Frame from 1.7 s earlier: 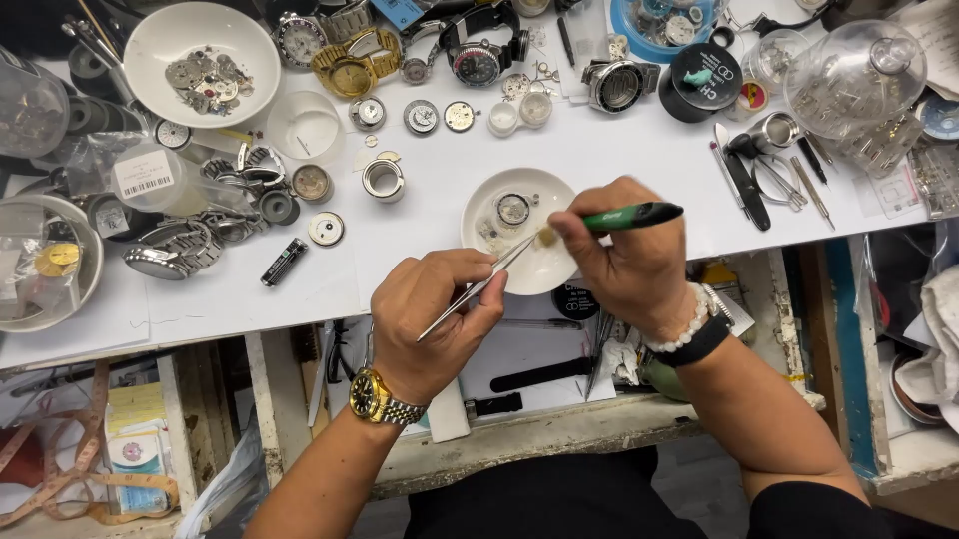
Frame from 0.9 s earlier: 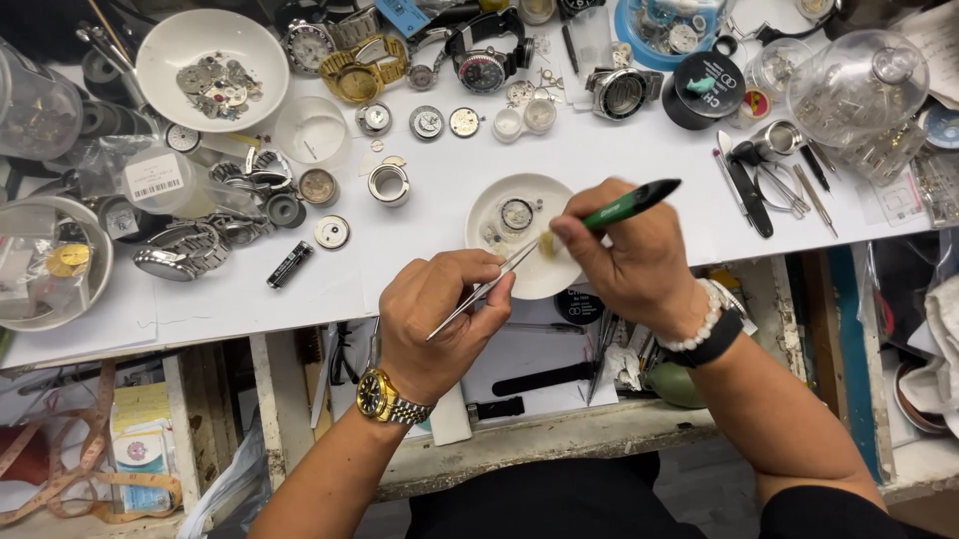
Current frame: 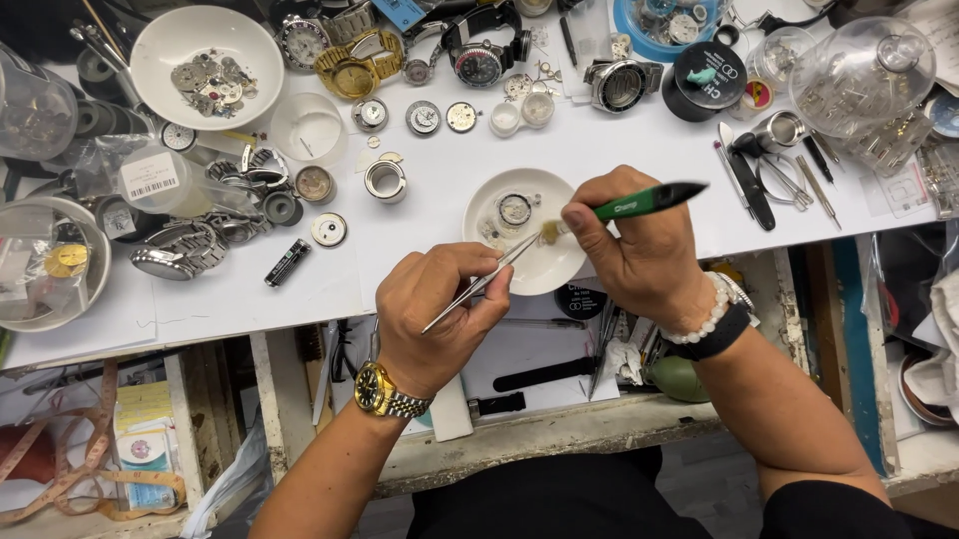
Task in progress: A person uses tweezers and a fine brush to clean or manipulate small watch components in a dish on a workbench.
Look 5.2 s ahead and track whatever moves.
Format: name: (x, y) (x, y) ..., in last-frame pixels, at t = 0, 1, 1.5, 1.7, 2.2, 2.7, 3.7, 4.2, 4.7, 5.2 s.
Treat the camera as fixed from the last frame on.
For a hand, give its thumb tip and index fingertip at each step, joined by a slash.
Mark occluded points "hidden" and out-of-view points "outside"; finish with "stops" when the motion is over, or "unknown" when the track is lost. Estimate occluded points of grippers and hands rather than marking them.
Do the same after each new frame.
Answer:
metal tweezers: (481, 283) (512, 304) stops
green-handled brush: (623, 207) (624, 180) (622, 173) (607, 196) (607, 198) (611, 194) (616, 187) (607, 189) (612, 195) (618, 190)
left hand: (511, 266)/(493, 265) (521, 310)/(522, 301) (519, 309)/(524, 300) (520, 309)/(522, 300) (520, 306)/(520, 302) stops
right hand: (568, 205)/(569, 211) (577, 179)/(580, 193) (579, 173)/(582, 190) (545, 203)/(550, 211) (550, 205)/(542, 209) (557, 201)/(559, 201) (574, 185)/(577, 194) (566, 190)/(572, 199) (557, 198)/(560, 207) (556, 196)/(561, 203)

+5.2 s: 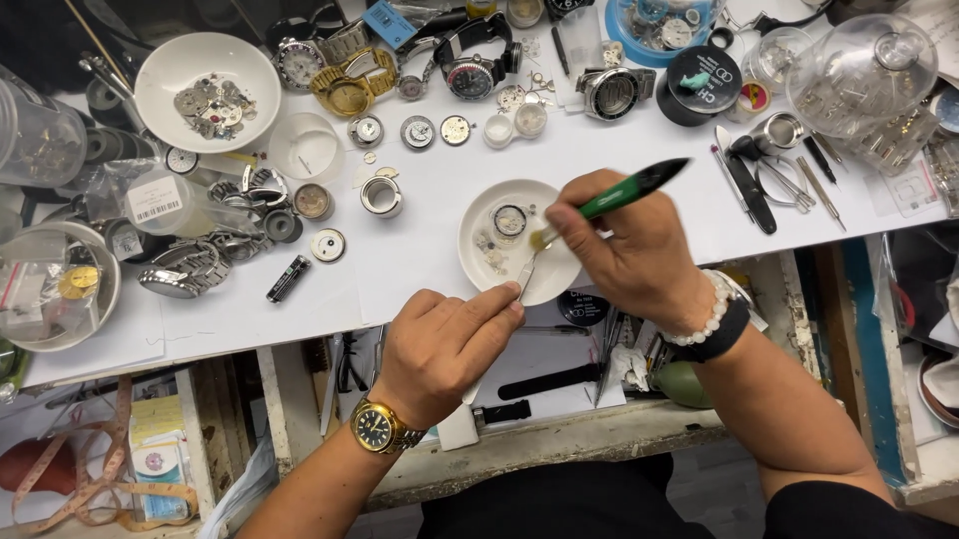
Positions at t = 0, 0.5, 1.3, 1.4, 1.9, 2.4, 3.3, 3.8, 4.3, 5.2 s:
metal tweezers: (505, 319) (506, 317) (505, 316) (506, 316) (506, 320) (469, 326) (459, 318) (444, 287) (445, 282) (482, 291)
green-handled brush: (610, 199) (599, 206) (611, 205) (602, 209) (607, 213) (646, 209) (656, 217) (667, 220) (672, 224) (661, 229)
black-rimmed watch ring: (509, 220) (509, 220) (509, 220) (509, 220) (509, 220) (509, 220) (509, 220) (509, 220) (520, 224) (538, 230)
left hand: (518, 313)/(518, 308) (517, 313)/(518, 308) (518, 310)/(516, 305) (518, 310)/(516, 305) (520, 313)/(518, 308) (489, 317)/(489, 305) (482, 316)/(477, 300) (469, 275)/(458, 258) (467, 268)/(460, 256) (506, 278)/(501, 267)
right hand: (547, 206)/(554, 213) (559, 206)/(561, 215) (562, 205)/(567, 210) (553, 210)/(556, 215) (551, 213)/(555, 220) (594, 198)/(588, 205) (607, 206)/(597, 209) (614, 208)/(605, 211) (622, 208)/(608, 213) (593, 216)/(591, 228)

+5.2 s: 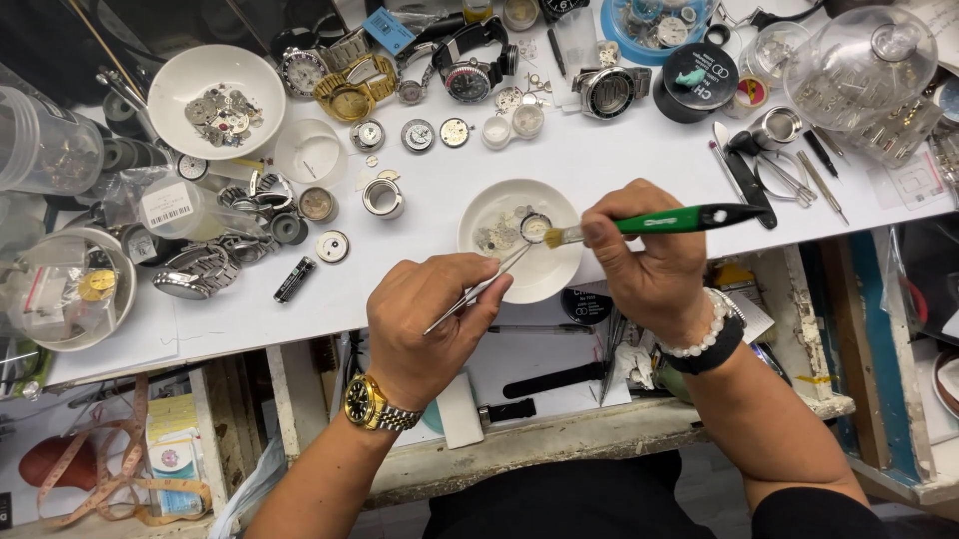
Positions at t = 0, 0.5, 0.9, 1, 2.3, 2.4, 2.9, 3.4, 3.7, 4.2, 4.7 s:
metal tweezers: (479, 287) (473, 291) (473, 290) (471, 289) (431, 304) (428, 305) (430, 301) (447, 287) (468, 296) stops
green-handled brush: (655, 223) (601, 226) (607, 217) (657, 204) (593, 246) (582, 249) (616, 236) (670, 230) (599, 252) (606, 239) (611, 229)
black-rimmed watch ring: (535, 228) (540, 221) (554, 229) (558, 230) (530, 218) stops
left hand: (503, 275)/(498, 264) (499, 278)/(493, 267) (497, 277)/(491, 266) (497, 277)/(491, 266) (455, 301)/(456, 282) (452, 301)/(450, 283) (456, 294)/(450, 277) (475, 278)/(466, 268) (496, 278)/(485, 272) (495, 281)/(482, 276) (492, 285)/(480, 280)
right hand: (588, 212)/(586, 224) (544, 222)/(553, 228) (556, 217)/(562, 225) (593, 201)/(589, 216) (526, 233)/(533, 224) (521, 236)/(525, 229) (551, 223)/(550, 221) (605, 216)/(596, 217) (538, 243)/(544, 246) (541, 243)/(549, 246) (552, 228)/(560, 234)

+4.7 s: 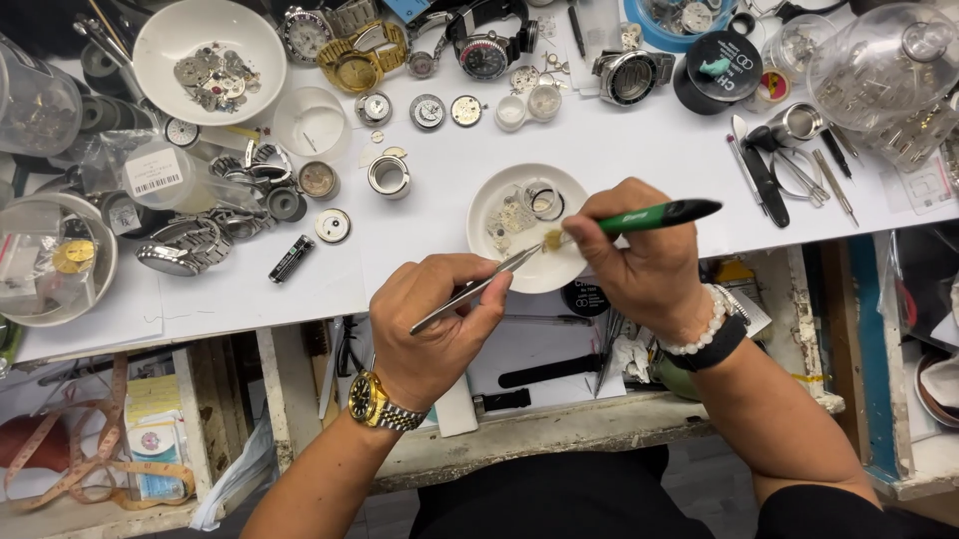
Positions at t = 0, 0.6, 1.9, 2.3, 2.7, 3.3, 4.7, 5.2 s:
metal tweezers: (477, 287) (480, 295) (489, 298) (465, 247) (459, 248) (427, 286) (468, 277) (484, 310)
green-handled brush: (631, 222) (642, 218) (671, 218) (647, 225) (670, 210) (663, 218) (682, 216) (640, 227)
left hand: (505, 275)/(493, 269) (505, 296)/(512, 282) (520, 293)/(512, 281) (496, 244)/(474, 244) (490, 244)/(468, 234) (456, 286)/(442, 267) (496, 275)/(486, 257) (504, 308)/(510, 295)
right hand: (570, 217)/(576, 224) (582, 208)/(585, 222) (610, 210)/(603, 226) (586, 213)/(592, 222) (595, 201)/(595, 211) (604, 207)/(594, 207) (637, 201)/(620, 204) (579, 218)/(579, 229)

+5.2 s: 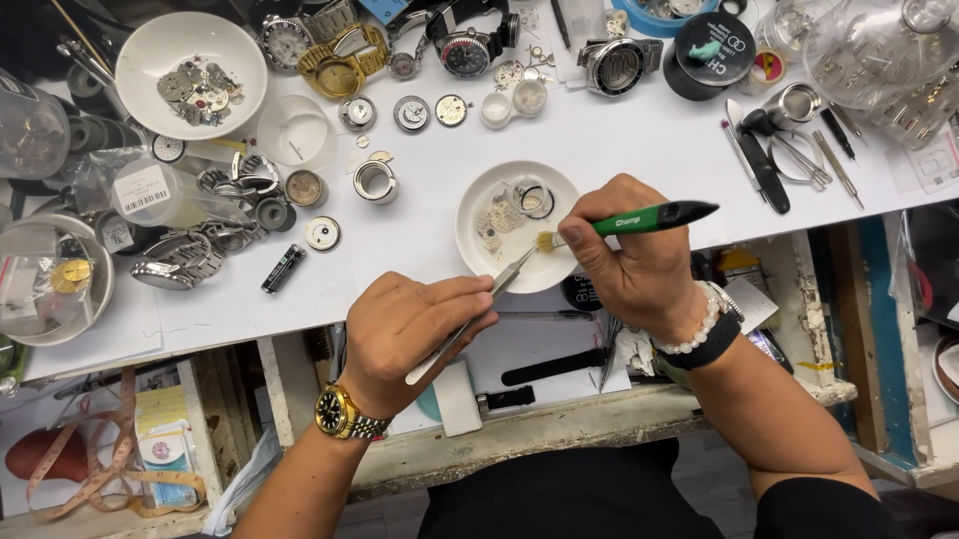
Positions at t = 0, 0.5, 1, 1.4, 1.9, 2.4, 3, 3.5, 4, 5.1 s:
metal tweezers: (470, 314) (476, 317) (484, 321) (487, 320) (446, 262) (456, 279) (480, 303) (492, 315) (493, 311) (480, 302)
green-handled brush: (628, 223) (624, 222) (614, 207) (620, 203) (634, 234) (670, 215) (664, 211) (641, 196) (645, 189) (650, 196)
left hand: (492, 312)/(496, 298) (495, 313)/(499, 306) (503, 320)/(505, 309) (504, 322)/(505, 308) (474, 252)/(458, 254) (487, 272)/(470, 262) (500, 301)/(502, 289) (509, 311)/(512, 304) (508, 311)/(513, 300) (506, 302)/(504, 285)
right hand: (565, 217)/(566, 228) (565, 214)/(568, 225) (552, 209)/(560, 218) (559, 200)/(561, 211) (568, 227)/(572, 242) (615, 200)/(600, 217) (609, 196)/(599, 217) (585, 187)/(590, 207) (590, 182)/(593, 203) (587, 190)/(587, 202)

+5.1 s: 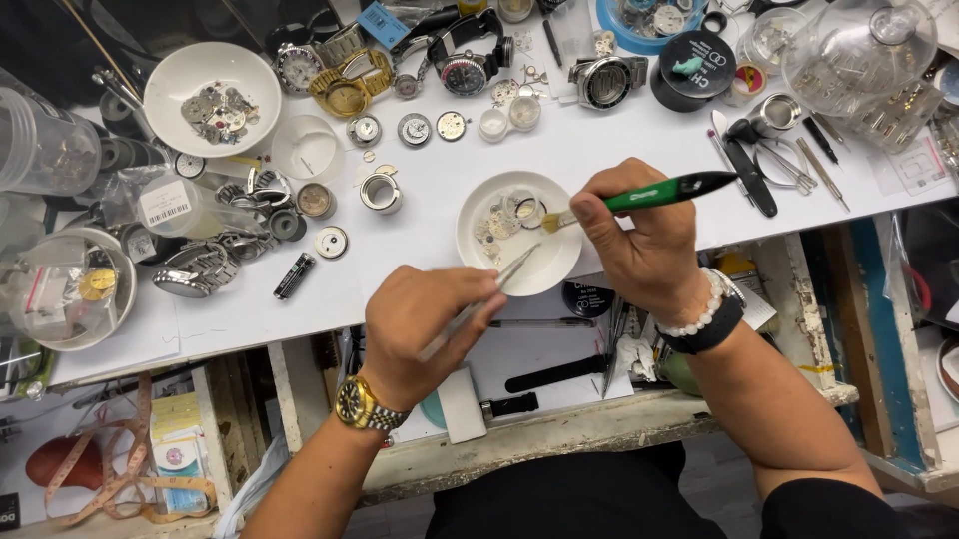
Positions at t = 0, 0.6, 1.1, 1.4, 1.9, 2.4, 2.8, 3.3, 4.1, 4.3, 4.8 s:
metal tweezers: (479, 299) (449, 257) (450, 257) (437, 247) (449, 250) (458, 247) (421, 279) (441, 282) stops
green-handled brush: (638, 198) (631, 226) (628, 230) (676, 202) (628, 229) (653, 220) (652, 221) (654, 215) (668, 188) (666, 189) (651, 199)
left hand: (505, 299)/(502, 282) (471, 245)/(460, 247) (475, 242)/(459, 246) (456, 242)/(441, 242) (474, 239)/(456, 240) (487, 238)/(464, 238) (452, 280)/(435, 259) (465, 287)/(455, 265) (471, 287)/(457, 262) (472, 286)/(462, 264) (464, 284)/(453, 261)
right hand: (579, 193)/(580, 205) (570, 216)/(573, 224) (564, 225)/(569, 239) (623, 195)/(610, 211) (567, 220)/(570, 235) (599, 205)/(593, 219) (592, 212)/(585, 214) (598, 208)/(589, 211) (615, 181)/(598, 195) (612, 183)/(596, 198) (585, 198)/(581, 212)

